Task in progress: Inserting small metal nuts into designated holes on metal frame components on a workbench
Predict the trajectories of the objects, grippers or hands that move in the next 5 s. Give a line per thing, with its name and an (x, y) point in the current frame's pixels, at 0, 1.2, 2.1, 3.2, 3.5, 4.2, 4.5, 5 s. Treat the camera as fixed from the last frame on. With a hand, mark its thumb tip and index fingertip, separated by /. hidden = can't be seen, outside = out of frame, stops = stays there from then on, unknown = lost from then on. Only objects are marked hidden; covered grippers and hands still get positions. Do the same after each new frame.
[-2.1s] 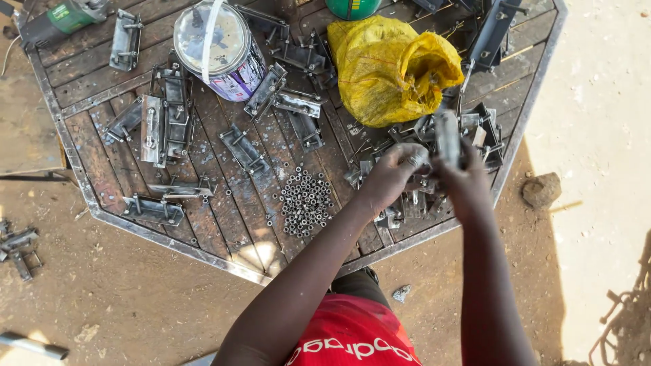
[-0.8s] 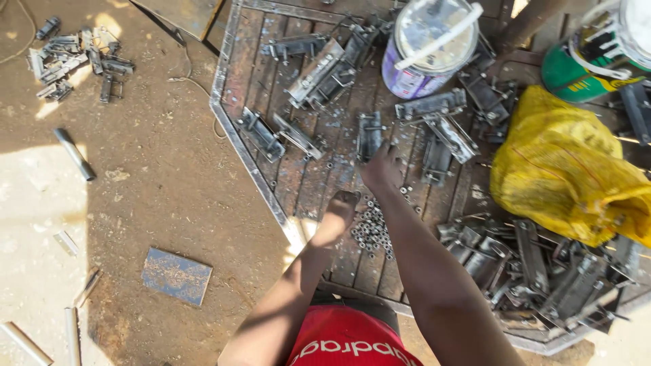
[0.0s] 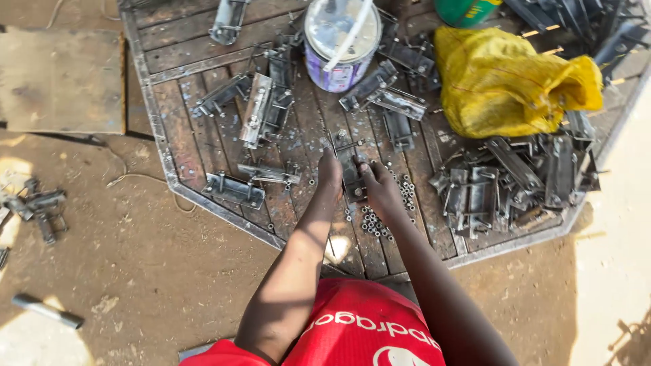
grey steel bracket with two bolts: (349, 169) (347, 176) (354, 171) (357, 178) (362, 181) (355, 165) stops
left hand: (328, 146)/(332, 154) (334, 173)/(338, 176) (348, 184)/(346, 177) (343, 176)/(349, 181) (354, 186)/(352, 181) (354, 176)/(347, 165) (346, 158)/(351, 163) (349, 167)/(350, 169)
right hand: (366, 167)/(362, 165) (392, 211)/(371, 198) (387, 207)/(382, 198) (387, 201)/(375, 194) (394, 196)/(381, 184) (388, 170)/(390, 161) (391, 177)/(380, 154) (388, 161)/(384, 163)

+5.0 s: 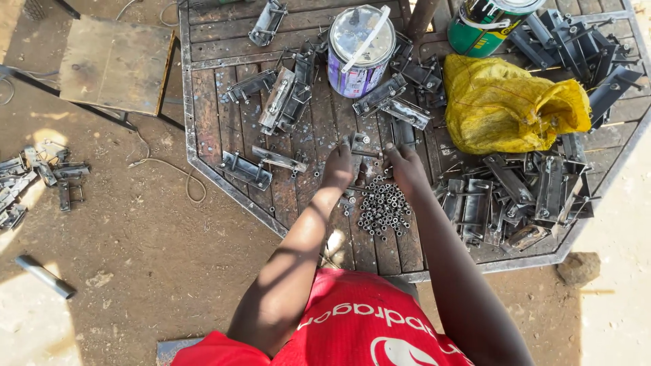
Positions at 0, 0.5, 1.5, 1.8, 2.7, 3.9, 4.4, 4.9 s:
grey steel bracket with two bolts: (358, 160) (362, 164) (362, 167) (363, 168) (346, 166) (343, 170) (345, 168) (350, 168)
left hand: (350, 146)/(352, 155) (354, 145)/(359, 157) (356, 155)/(360, 163) (356, 155)/(360, 165) (329, 151)/(337, 159) (327, 150)/(336, 161) (328, 149)/(337, 161) (335, 146)/(344, 163)
right hand: (387, 149)/(384, 153) (382, 157)/(374, 153) (387, 168)/(380, 153) (390, 163)/(381, 156) (366, 199)/(366, 185) (364, 198)/(358, 187) (363, 196)/(352, 185) (367, 184)/(363, 188)

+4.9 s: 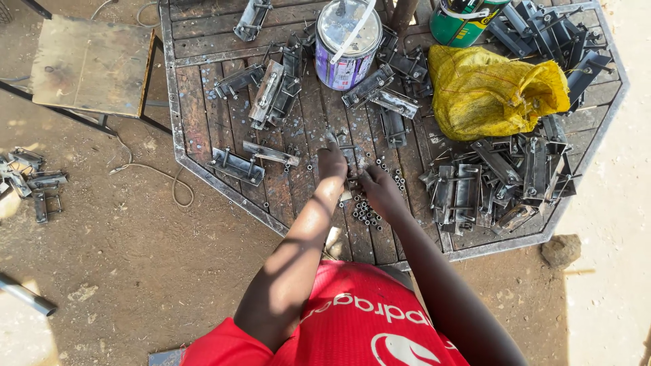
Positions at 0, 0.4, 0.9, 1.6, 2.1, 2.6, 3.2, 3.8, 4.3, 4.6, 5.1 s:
grey steel bracket with two bolts: (344, 159) (358, 153) (365, 148) (360, 146) (366, 148) (365, 153) (373, 160) (450, 154) (447, 150) stops
left hand: (328, 137)/(337, 154) (358, 141)/(351, 152) (365, 142)/(350, 147) (362, 143)/(345, 145) (368, 143)/(347, 144) (370, 149)/(353, 151) (381, 157)/(362, 157) (464, 149)/(450, 133) (395, 127)/(387, 133) (386, 111)/(381, 119) (385, 100)/(385, 110)
right hand: (363, 173)/(358, 178) (387, 138)/(380, 148) (384, 135)/(381, 141) (389, 150)/(378, 136) (385, 139)/(378, 145) (380, 156)/(381, 149) (389, 156)/(391, 162) (454, 165)/(457, 169) (405, 175)/(402, 174) (404, 137)/(400, 134) (386, 108)/(395, 108)

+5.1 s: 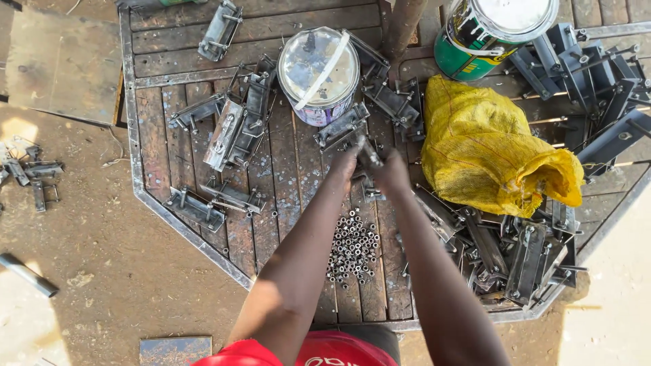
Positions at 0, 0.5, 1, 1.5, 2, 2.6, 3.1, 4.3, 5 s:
shiny steel bracket with bolts: (367, 153) (326, 190) (301, 209) (281, 235) (302, 228) (301, 223) (311, 216) (296, 227) (305, 211)
left hand: (364, 146)/(365, 155) (329, 187)/(324, 187) (305, 215)/(290, 205) (289, 247)/(275, 227) (301, 238)/(288, 222) (299, 231)/(288, 216) (309, 225)/(300, 213) (296, 232)/(292, 217) (309, 227)/(310, 218)
right hand: (361, 161)/(375, 157) (354, 211)/(364, 210) (331, 246)/(336, 239) (316, 275)/(309, 271) (324, 273)/(327, 270) (320, 263)/(324, 258) (325, 257)/(326, 261) (317, 263)/(313, 252) (318, 262)/(319, 256)

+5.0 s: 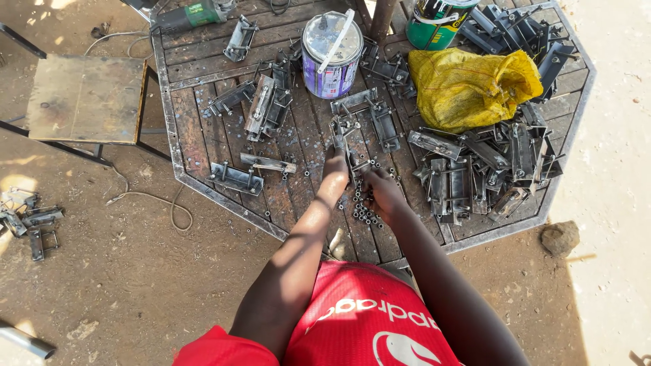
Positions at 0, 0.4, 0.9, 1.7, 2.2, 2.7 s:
shiny steel bracket with bolts: (342, 145) (334, 144) (335, 142) (337, 144) (344, 148) (366, 145)
left hand: (344, 168)/(340, 167) (332, 149)/(337, 153) (332, 141)/(331, 145) (335, 146)/(341, 152) (343, 147)/(343, 155) (371, 150)/(363, 154)
right hand: (365, 173)/(363, 173) (366, 182)/(355, 171) (368, 180)/(358, 171) (371, 179)/(365, 173) (372, 183)/(358, 170) (391, 157)/(381, 140)

